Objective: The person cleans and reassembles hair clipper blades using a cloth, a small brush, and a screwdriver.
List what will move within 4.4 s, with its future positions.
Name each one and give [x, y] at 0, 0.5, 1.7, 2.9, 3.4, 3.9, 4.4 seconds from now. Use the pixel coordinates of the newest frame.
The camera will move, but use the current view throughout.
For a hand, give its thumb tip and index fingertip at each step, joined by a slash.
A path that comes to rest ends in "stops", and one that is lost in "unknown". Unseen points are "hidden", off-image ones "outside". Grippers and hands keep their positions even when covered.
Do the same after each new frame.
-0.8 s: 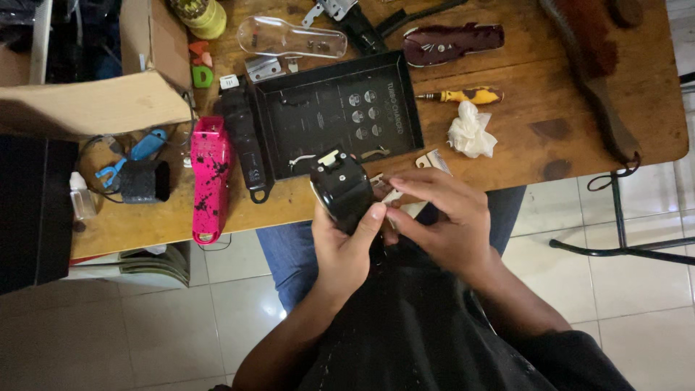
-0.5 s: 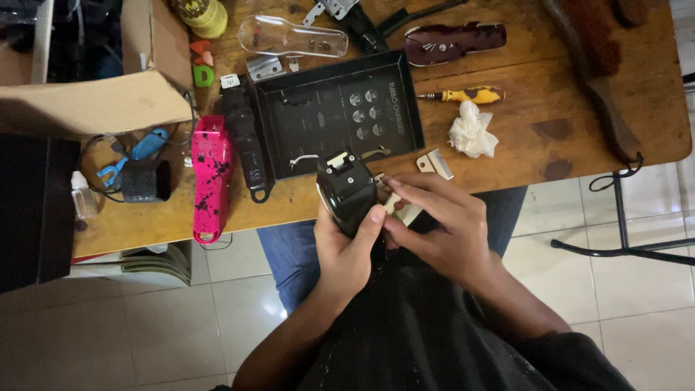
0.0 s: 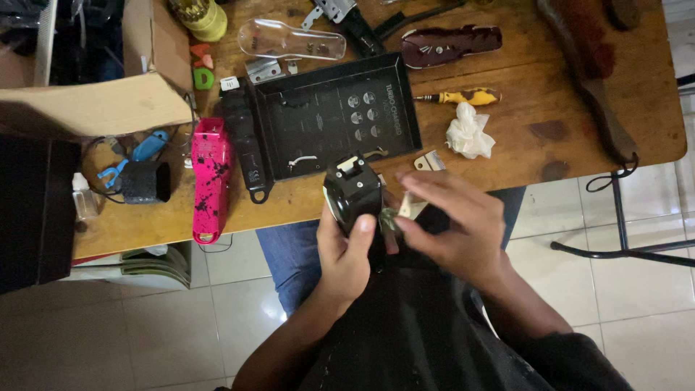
black hair clipper body: [356, 200] [369, 205] [370, 217] [361, 231] [359, 229] [379, 232] [504, 253]
notched silver metal plate: [410, 205] [400, 218] [381, 224] [358, 222] [356, 220] [380, 221] [527, 236]
left hand: [369, 215]/[366, 189] [378, 237]/[354, 174] [349, 238]/[369, 188] [330, 222]/[373, 208] [328, 217]/[373, 208] [352, 216]/[392, 208] [507, 227]/[518, 221]
right hand: [395, 220]/[406, 178] [381, 226]/[400, 188] [371, 242]/[392, 204] [377, 239]/[388, 207] [373, 238]/[390, 206] [398, 240]/[416, 212] [558, 266]/[588, 244]

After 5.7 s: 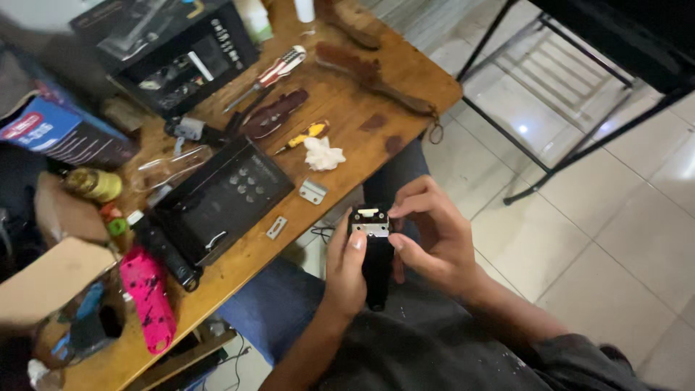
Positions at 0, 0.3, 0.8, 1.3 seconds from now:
black hair clipper body: [374, 252] [335, 269] [218, 322] [148, 311]
notched silver metal plate: [370, 230] [327, 251] [204, 325] [131, 318]
left hand: [358, 234]/[376, 221] [311, 256]/[339, 239] [180, 342]/[230, 284] [98, 341]/[159, 280]
right hand: [393, 238]/[396, 214] [371, 252]/[361, 231] [338, 207]/[333, 198] [284, 189]/[277, 182]

